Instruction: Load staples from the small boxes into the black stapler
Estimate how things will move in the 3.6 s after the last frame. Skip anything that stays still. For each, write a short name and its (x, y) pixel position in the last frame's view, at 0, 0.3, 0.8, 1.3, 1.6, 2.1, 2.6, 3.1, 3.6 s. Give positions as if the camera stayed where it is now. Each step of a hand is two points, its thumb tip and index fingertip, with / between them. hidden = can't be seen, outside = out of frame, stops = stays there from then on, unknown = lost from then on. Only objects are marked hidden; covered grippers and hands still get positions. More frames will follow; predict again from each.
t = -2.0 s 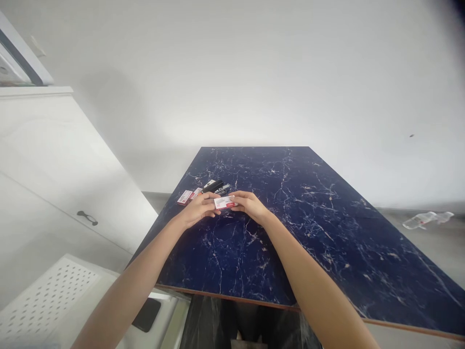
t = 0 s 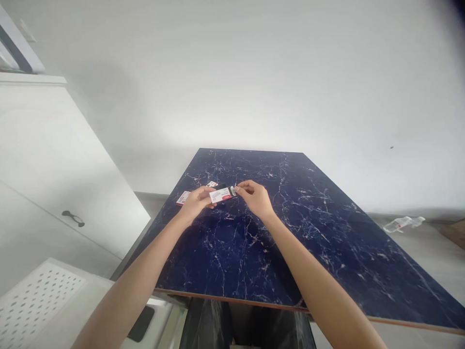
small red and white staple box: (220, 196) (225, 198) (230, 203) (230, 207) (230, 216) (229, 207) (228, 205) (223, 206) (225, 207)
left hand: (218, 197)/(216, 192) (222, 201)/(221, 195) (225, 207)/(223, 203) (228, 210)/(227, 206) (227, 217)/(230, 212) (224, 204)/(227, 201) (224, 205)/(226, 200) (229, 206)/(227, 201) (225, 203)/(227, 202)
right hand: (236, 187)/(237, 188) (239, 187)/(239, 188) (237, 196)/(243, 199) (237, 201)/(241, 200) (239, 213)/(236, 208) (234, 204)/(234, 200) (238, 201)/(237, 198) (229, 204)/(232, 204) (227, 204)/(230, 202)

